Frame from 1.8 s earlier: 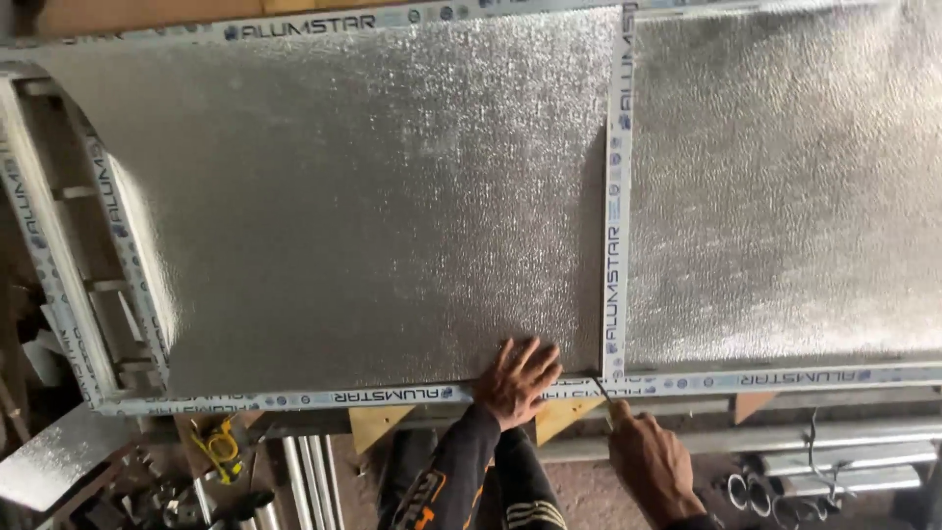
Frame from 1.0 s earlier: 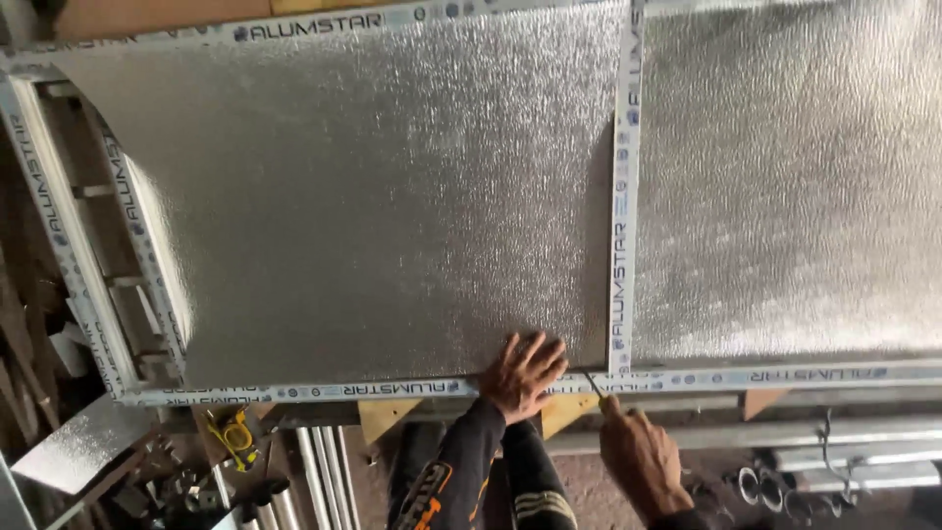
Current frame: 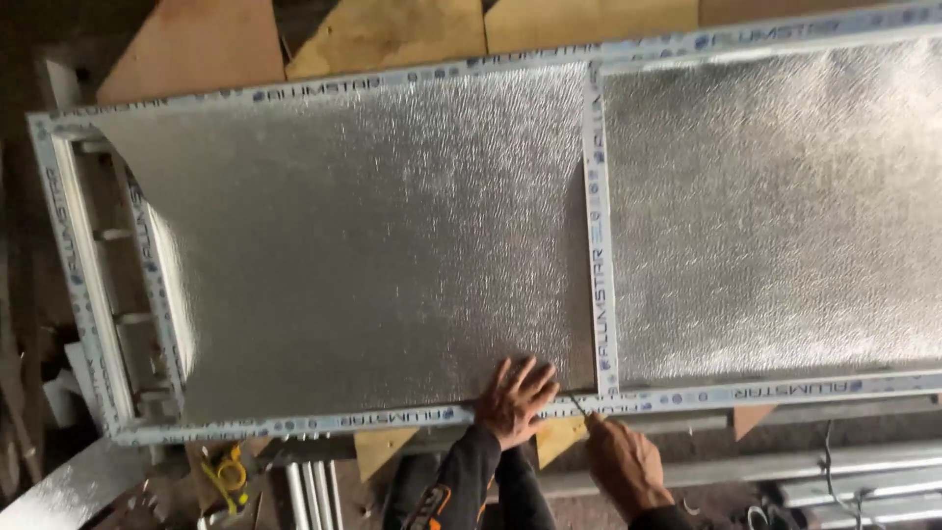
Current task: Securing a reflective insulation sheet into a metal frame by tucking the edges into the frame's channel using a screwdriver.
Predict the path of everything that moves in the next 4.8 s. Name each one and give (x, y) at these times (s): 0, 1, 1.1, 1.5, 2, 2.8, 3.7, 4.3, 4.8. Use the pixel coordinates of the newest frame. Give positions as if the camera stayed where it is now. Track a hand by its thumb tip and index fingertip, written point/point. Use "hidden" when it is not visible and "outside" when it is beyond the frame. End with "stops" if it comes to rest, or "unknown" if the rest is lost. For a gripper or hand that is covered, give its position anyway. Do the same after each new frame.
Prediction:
yellow and black screwdriver: (592, 420) (588, 419) (588, 422) (616, 409) (520, 442) (408, 448) (395, 397) stops
embossed reflective silver sheet: (380, 243) (389, 239) (385, 243) (408, 240) (398, 230) (396, 228) (337, 225) (329, 241) (372, 224)
left hand: (551, 423)/(557, 381) (547, 419)/(556, 380) (549, 424)/(555, 382) (548, 433)/(555, 381) (364, 442)/(368, 397) (355, 433)/(371, 396) (339, 439)/(331, 393) (299, 426)/(287, 398) (314, 432)/(310, 405)
right hand: (605, 430)/(588, 423) (592, 433)/(585, 424) (598, 431)/(585, 426) (613, 437)/(632, 410) (519, 474)/(530, 444) (407, 479)/(414, 443) (396, 423)/(406, 403) (398, 424)/(409, 398) (396, 417)/(396, 402)

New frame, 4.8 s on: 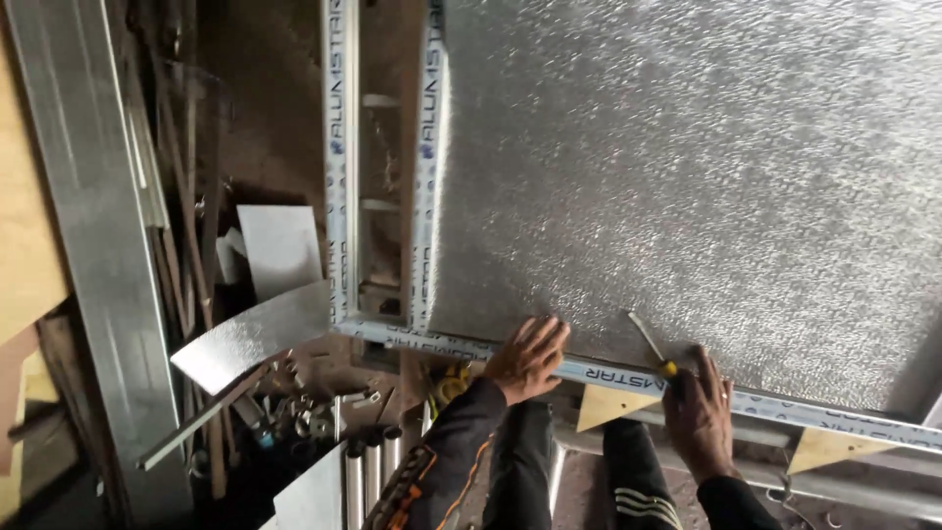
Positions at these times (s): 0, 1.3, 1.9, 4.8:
yellow and black screwdriver: (668, 367) (682, 414) (674, 402) hidden
left hand: (561, 377)/(562, 347) (601, 383)/(632, 351) (599, 385)/(632, 352) (534, 12)/outside
right hand: (674, 389)/(673, 372) (686, 438)/(677, 428) (680, 423)/(673, 409) unknown

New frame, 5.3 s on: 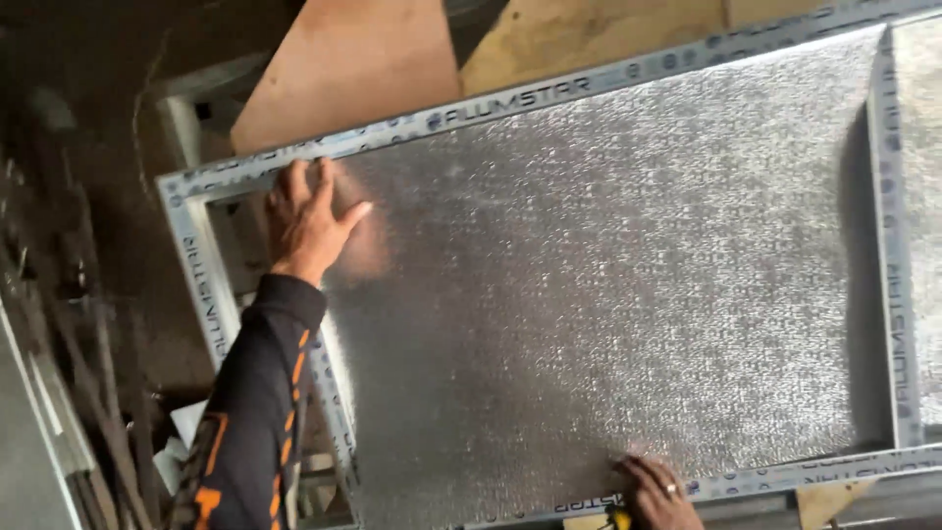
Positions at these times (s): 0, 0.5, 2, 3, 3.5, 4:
yellow and black screwdriver: (620, 517) outside hidden (626, 489) (636, 465) (639, 463)
embossed reflective silver sheet: (596, 287) (601, 285) (611, 284) (621, 286) (621, 280) (616, 287)
left hand: (366, 207)/(325, 164) (354, 202)/(318, 174) (495, 197)/(473, 136) (618, 192)/(592, 111) (647, 183)/(623, 94) (667, 188)/(653, 91)
right hand: (610, 514)/(622, 476) outside/(617, 497) (612, 495)/(610, 480) (633, 493)/(615, 460) (625, 480)/(623, 447) (632, 470)/(628, 452)

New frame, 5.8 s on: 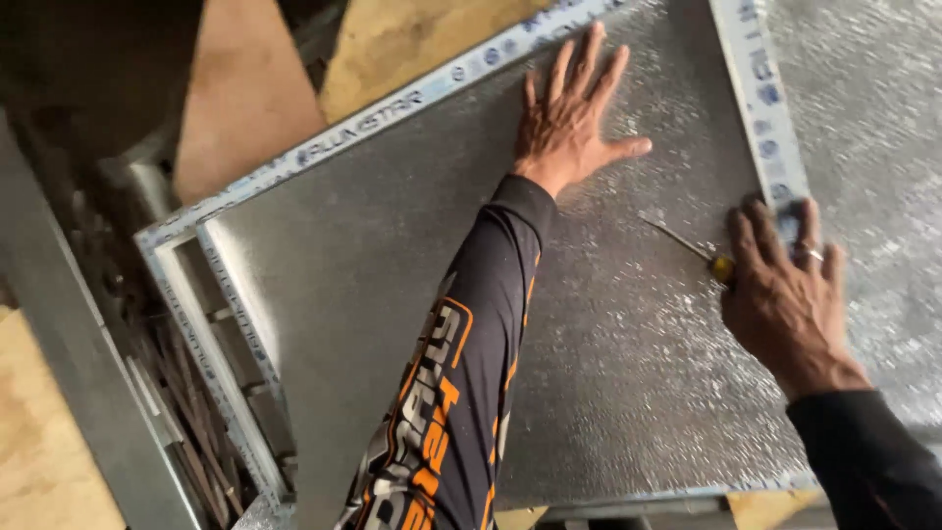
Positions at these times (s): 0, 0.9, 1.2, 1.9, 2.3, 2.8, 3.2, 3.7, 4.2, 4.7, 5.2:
yellow and black screwdriver: (718, 266) hidden hidden (740, 255) (611, 498) (539, 517) (533, 513) (524, 512) stops
embossed reflective silver sheet: (515, 287) (526, 268) (516, 280) (514, 279) (495, 260) (485, 258) (482, 256) (483, 254) (485, 255) (483, 258) (490, 262)
left hand: (646, 142)/(619, 45) (501, 469)/(492, 413) (501, 515)/(506, 445) (496, 513)/(508, 459) (501, 502)/(511, 452) (501, 507)/(508, 451) (499, 508)/(509, 451) (500, 511)/(511, 449) (503, 510)/(513, 452) (499, 509)/(511, 451) (502, 498)/(511, 451)

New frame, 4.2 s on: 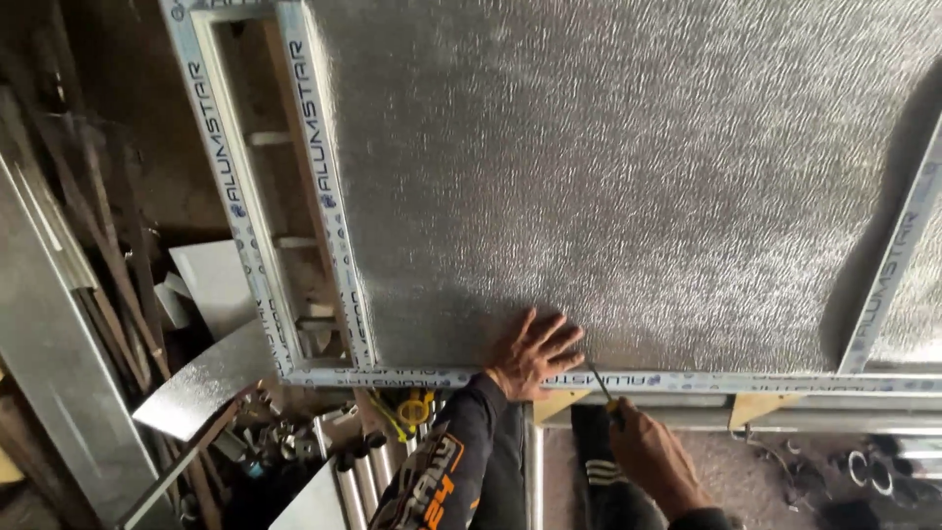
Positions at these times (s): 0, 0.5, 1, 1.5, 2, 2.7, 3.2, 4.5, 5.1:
yellow and black screwdriver: (611, 403) (611, 401) (603, 399) (600, 402) (616, 399) (622, 407) (628, 401) (686, 329) (484, 398)
embossed reflective silver sheet: (596, 162) (599, 164) (603, 171) (600, 172) (600, 167) (596, 177) (601, 185) (524, 164) (531, 189)
left hand: (554, 401)/(586, 354) (555, 400)/(586, 353) (555, 392)/(589, 352) (555, 400)/(586, 353) (553, 395)/(588, 351) (553, 401)/(586, 352) (552, 398)/(587, 358) (390, 388)/(398, 351) (389, 386)/(394, 350)
right hand: (619, 422)/(613, 416) (621, 416)/(610, 417) (608, 415)/(608, 414) (606, 416)/(598, 409) (621, 417)/(614, 413) (627, 424)/(621, 416) (629, 419)/(630, 418) (667, 347)/(681, 333) (495, 426)/(477, 401)

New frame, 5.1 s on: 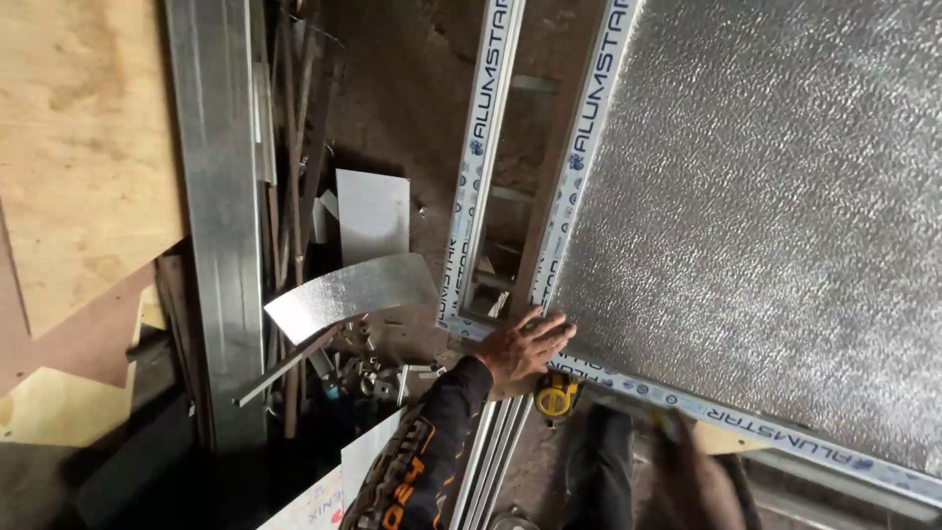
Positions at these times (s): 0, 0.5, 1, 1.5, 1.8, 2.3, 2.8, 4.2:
yellow and black screwdriver: (662, 418) (593, 395) (582, 390) (578, 387) (570, 385) (581, 390) (588, 396) (601, 396)
embossed reflective silver sheet: (810, 213) (804, 217) (805, 215) (818, 210) (811, 208) (827, 217) (845, 225) (853, 220)
right hand: (666, 451)/(655, 418) (594, 416)/(588, 395) (582, 404)/(583, 382) (578, 401)/(582, 376) (576, 399)/(571, 402) (585, 405)/(584, 380) (589, 406)/(584, 405) (599, 412)/(608, 384)

